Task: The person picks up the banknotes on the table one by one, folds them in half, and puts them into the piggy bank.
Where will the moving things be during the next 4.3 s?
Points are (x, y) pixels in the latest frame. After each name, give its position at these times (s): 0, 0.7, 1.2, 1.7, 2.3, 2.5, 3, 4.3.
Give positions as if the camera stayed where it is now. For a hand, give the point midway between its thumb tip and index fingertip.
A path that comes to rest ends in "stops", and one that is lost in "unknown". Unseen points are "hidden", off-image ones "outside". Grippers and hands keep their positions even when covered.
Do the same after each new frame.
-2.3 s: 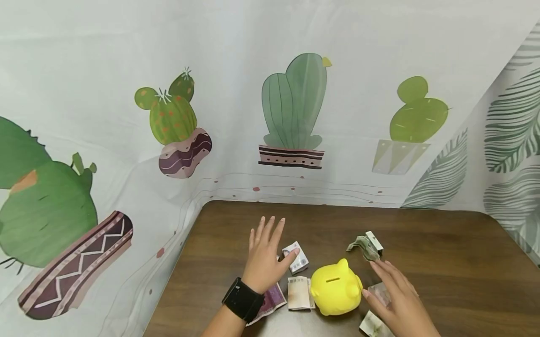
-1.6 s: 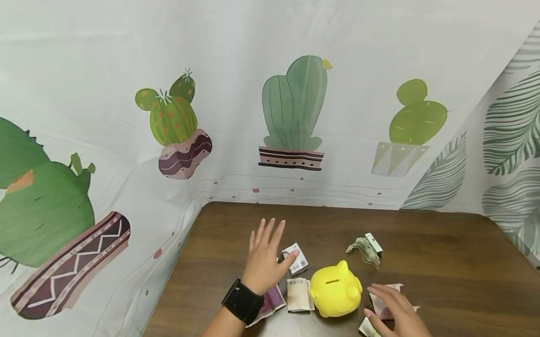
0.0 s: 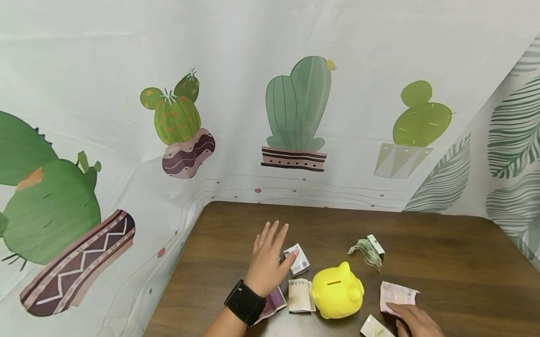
pink 100-yuan banknote: (397, 299) (396, 298) (395, 300) (393, 298) (391, 294) (392, 291) (395, 280) (362, 268)
left hand: (288, 237) (288, 237) (287, 237) (288, 242) (288, 244) (288, 243) (291, 245) (313, 255)
right hand: (384, 307) (394, 314) (394, 301) unknown

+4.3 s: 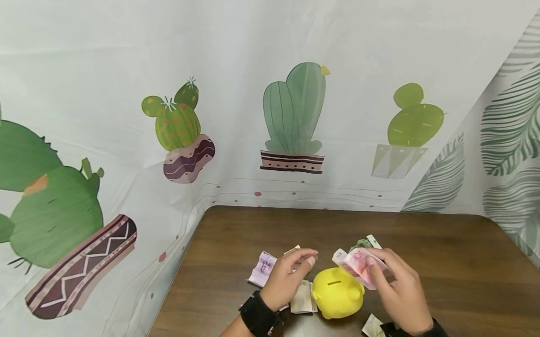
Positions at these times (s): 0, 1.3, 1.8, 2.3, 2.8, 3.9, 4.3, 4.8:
pink 100-yuan banknote: (360, 266) (320, 280) (316, 289) (314, 291) (320, 291) (313, 257) (316, 252) (315, 248)
left hand: (312, 256) (314, 262) (318, 273) (312, 265) (317, 275) (283, 237) stops
right hand: (361, 257) (319, 272) (315, 280) (314, 282) (320, 278) (334, 269) (338, 262) (341, 255)

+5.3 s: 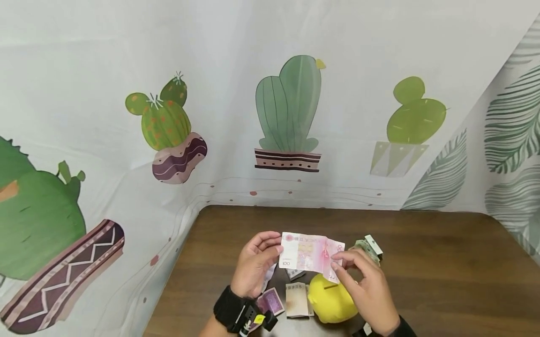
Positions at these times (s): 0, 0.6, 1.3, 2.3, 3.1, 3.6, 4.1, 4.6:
pink 100-yuan banknote: (312, 256) (320, 263) (315, 268) (311, 278) (304, 284) (306, 284) (305, 281) (310, 274)
left hand: (276, 241) (285, 246) (302, 260) (301, 261) (302, 265) (302, 263) (300, 259) (306, 260)
right hand: (329, 259) (328, 253) (317, 265) (318, 268) (312, 272) (313, 275) (314, 275) (319, 272)

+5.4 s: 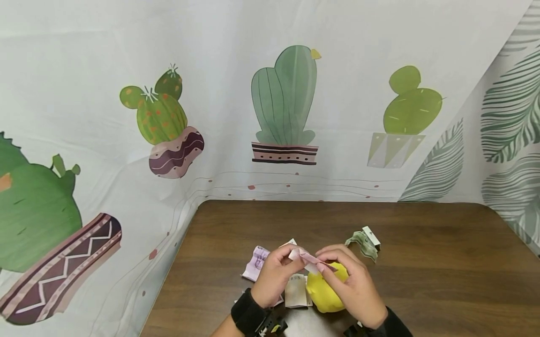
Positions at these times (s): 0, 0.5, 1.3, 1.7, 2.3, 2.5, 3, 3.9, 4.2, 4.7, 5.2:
right hand: (313, 264) (314, 263) (313, 265) (314, 264) (309, 258) (315, 251) (315, 253) (311, 258) (312, 261) (313, 262) (316, 261)

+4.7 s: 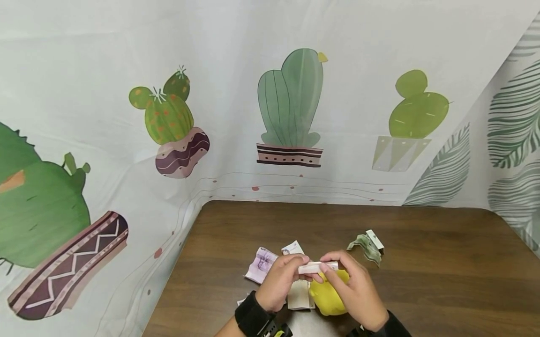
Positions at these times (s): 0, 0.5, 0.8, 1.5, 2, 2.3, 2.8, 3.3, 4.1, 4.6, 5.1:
pink 100-yuan banknote: (317, 268) (321, 267) (321, 266) (326, 268) (333, 263) (336, 262) (341, 268) (341, 268) (337, 272) stops
left hand: (309, 261) (313, 263) (312, 262) (314, 263) (318, 265) (319, 268) (320, 271) (324, 277) stops
right hand: (317, 264) (320, 263) (322, 262) (317, 266) (325, 264) (331, 262) (335, 267) (335, 271) (327, 277) (334, 267) (332, 271)

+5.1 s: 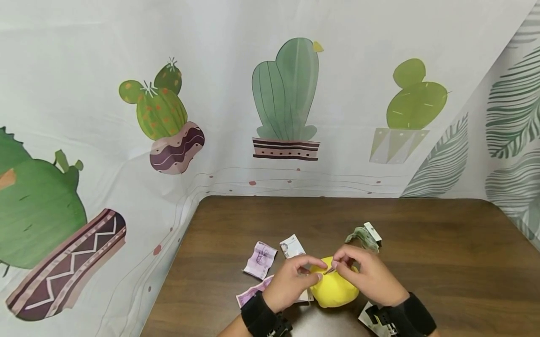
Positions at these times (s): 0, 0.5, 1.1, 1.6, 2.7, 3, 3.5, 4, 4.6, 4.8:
left hand: (321, 271) (321, 271) (321, 271) (320, 270) (321, 271) (320, 270) (320, 270) (320, 270) (313, 260) (311, 259)
right hand: (329, 265) (328, 268) (326, 271) (324, 270) (326, 268) (328, 267) (336, 254) (364, 235) (369, 241) (369, 245)

